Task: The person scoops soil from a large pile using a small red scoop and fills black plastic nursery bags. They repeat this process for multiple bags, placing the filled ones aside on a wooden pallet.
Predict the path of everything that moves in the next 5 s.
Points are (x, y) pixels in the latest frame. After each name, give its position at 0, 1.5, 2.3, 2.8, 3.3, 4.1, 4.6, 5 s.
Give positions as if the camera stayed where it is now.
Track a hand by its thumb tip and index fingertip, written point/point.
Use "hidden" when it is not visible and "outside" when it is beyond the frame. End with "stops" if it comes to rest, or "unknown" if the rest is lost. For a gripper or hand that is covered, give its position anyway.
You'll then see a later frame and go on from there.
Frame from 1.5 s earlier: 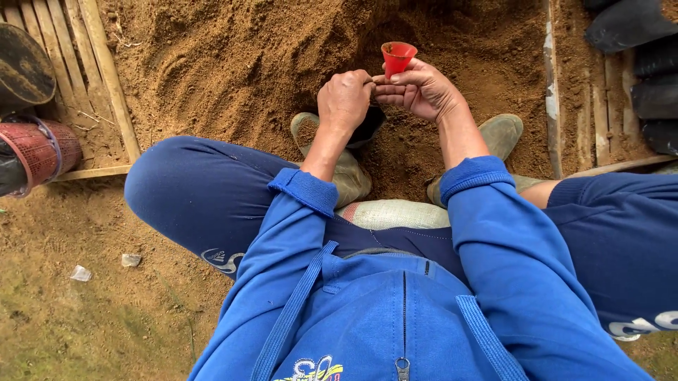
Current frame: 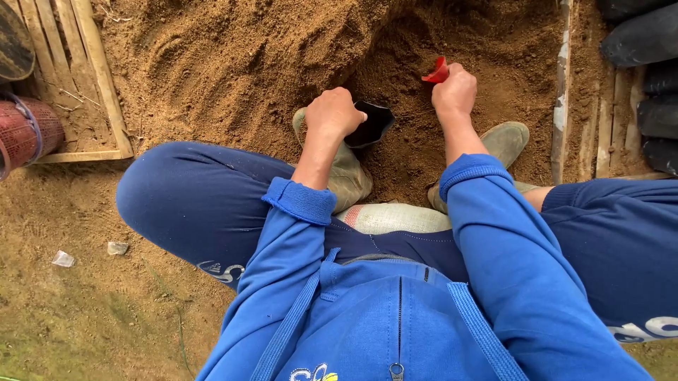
small red scoop: (438, 72) (403, 59) (396, 95) (404, 78) (448, 43) (410, 56) (383, 106) (406, 82)
left hand: (365, 116)/(345, 112) (343, 117)/(347, 117) (343, 117)/(342, 107) (349, 116)/(341, 109) (342, 121)/(342, 121) stops
right hand: (441, 74)/(438, 77) (394, 79)/(400, 56) (407, 92)/(398, 82) (415, 70)/(407, 61) (468, 36)/(460, 38) (421, 44)/(413, 48) (391, 95)/(386, 93) (413, 65)/(407, 65)

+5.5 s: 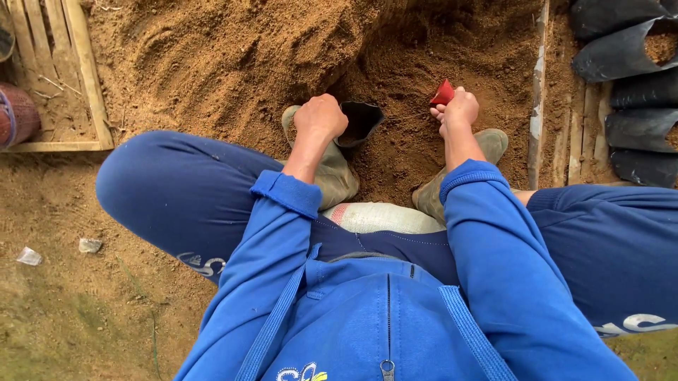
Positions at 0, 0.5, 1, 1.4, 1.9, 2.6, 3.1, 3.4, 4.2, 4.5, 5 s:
small red scoop: (444, 94) (395, 81) (393, 75) (401, 79) (360, 115) (424, 78) (396, 66) (387, 71) (385, 86) (359, 110) (415, 85)
left hand: (335, 110)/(330, 118) (331, 112)/(331, 121) (335, 119)/(333, 119) (333, 113)/(334, 104) (338, 117)/(334, 109) (336, 113)/(333, 123) (331, 113)/(329, 123) (335, 112)/(334, 122) (327, 116)/(336, 112) (334, 115)/(334, 111) (332, 109)/(332, 120)
right hand: (465, 88)/(455, 94) (409, 72)/(402, 78) (403, 64)/(395, 69) (410, 66)/(409, 80) (365, 102)/(364, 100) (440, 66)/(432, 73) (412, 54)/(405, 60) (400, 59)/(392, 64) (394, 71)/(387, 81) (367, 95)/(362, 94) (435, 74)/(425, 80)

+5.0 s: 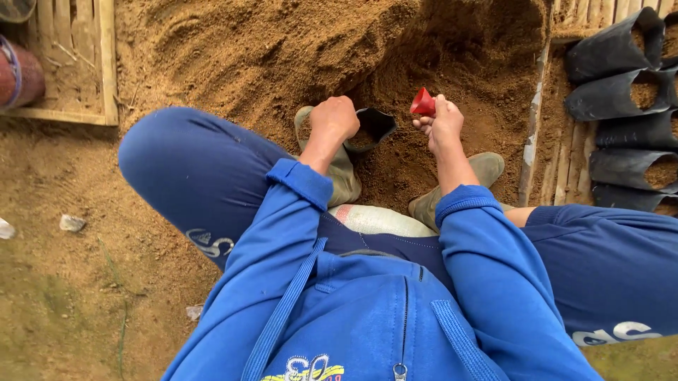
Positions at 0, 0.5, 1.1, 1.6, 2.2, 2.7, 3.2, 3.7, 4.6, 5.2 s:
small red scoop: (424, 103) (444, 56) (401, 75) (409, 78) (405, 81) (426, 60) (398, 68) (400, 78) (409, 80) (416, 86)
left hand: (346, 113)/(344, 124) (344, 111)/(344, 118) (354, 106)/(349, 113) (347, 112)/(351, 119) (350, 106)/(353, 105) (343, 107)/(350, 114) (356, 103)/(352, 106) (366, 98)/(358, 100) (379, 102)/(358, 99) (366, 119)/(357, 117)
right hand: (443, 95)/(433, 99) (463, 49)/(452, 56) (413, 67)/(405, 72) (419, 69)/(410, 72) (411, 69)/(407, 71) (441, 51)/(435, 56) (409, 56)/(402, 58) (409, 69)/(401, 67) (415, 69)/(409, 70) (430, 74)/(425, 81)

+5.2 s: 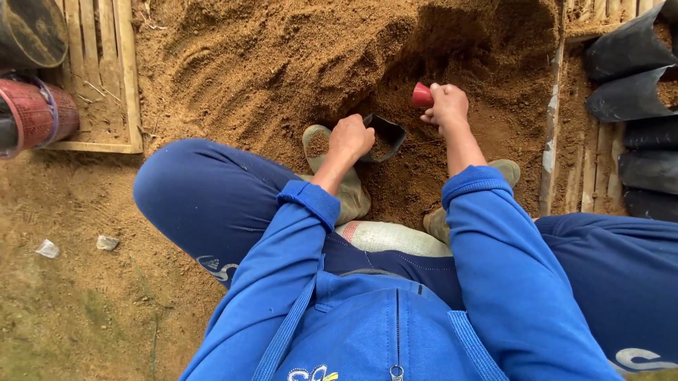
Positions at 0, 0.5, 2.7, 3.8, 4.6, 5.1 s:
small red scoop: (423, 96) (403, 110) hidden (476, 41) (455, 64) (489, 54)
black plastic nursery bag: (382, 140) (398, 139) (440, 79) (437, 75) (430, 73) (438, 73)
left hand: (370, 134)/(362, 132) (381, 134)/(375, 138) (427, 101)/(429, 99) (422, 74)/(414, 67) (425, 73)/(410, 87) (427, 83)/(412, 96)
right hand: (435, 84)/(432, 90) (413, 102)/(407, 102) unknown

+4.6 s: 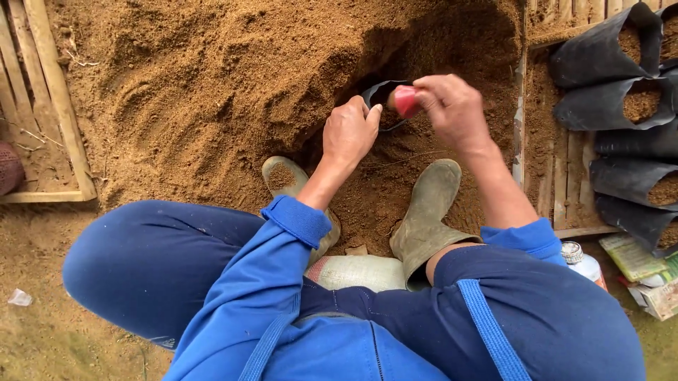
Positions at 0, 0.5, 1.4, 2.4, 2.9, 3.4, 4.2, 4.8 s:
small red scoop: (406, 101) (446, 75) (427, 61) (456, 68) (451, 47) (414, 58) (405, 103) (480, 41)
black plastic nursery bag: (383, 106) (392, 105) (394, 103) (394, 105) (393, 105) (394, 104) (379, 111) (385, 120)
left hand: (378, 106)/(364, 121) (381, 115)/(367, 130) (380, 115)/(368, 129) (379, 115)/(368, 131) (378, 119)/(368, 134) (377, 118)/(367, 132) (382, 122)/(373, 133) (378, 162)/(372, 154)
right hand: (425, 84)/(422, 78) (460, 61)/(454, 67) (439, 49)/(430, 56) (473, 57)/(464, 59) (469, 36)/(461, 41) (426, 44)/(416, 52) (417, 92)/(416, 85) (503, 28)/(490, 17)

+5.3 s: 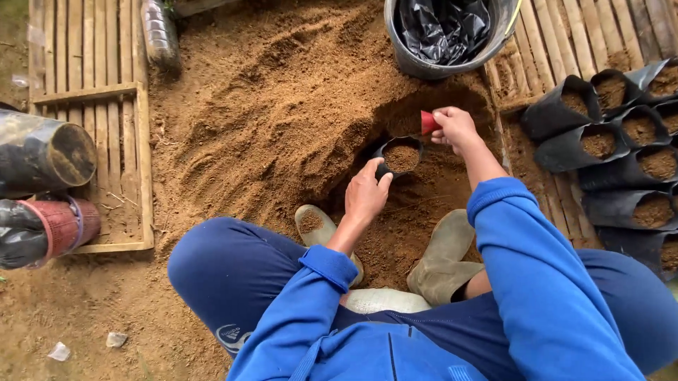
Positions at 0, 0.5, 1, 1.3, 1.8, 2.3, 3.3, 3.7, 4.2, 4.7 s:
small red scoop: (429, 123) (405, 113) (411, 112) (423, 122) (411, 128) (423, 116) (421, 109) (399, 146) (432, 166) hidden
left hand: (389, 178)/(382, 163) (394, 178)/(387, 155) (394, 182)/(387, 157) (392, 181)/(384, 157) (394, 181)/(382, 155) (394, 182)/(384, 155) (395, 179)/(385, 156) (392, 174)/(384, 160) (386, 160)/(377, 159) (369, 170)/(370, 172)
right hand: (436, 112)/(435, 111) (412, 105)/(409, 108) (417, 105)/(412, 105) (431, 113)/(425, 113) (416, 124)/(413, 120) (431, 108)/(430, 112) (429, 102)/(426, 111) (409, 136)/(404, 134) (436, 154)/(438, 153) (409, 154)/(411, 160)

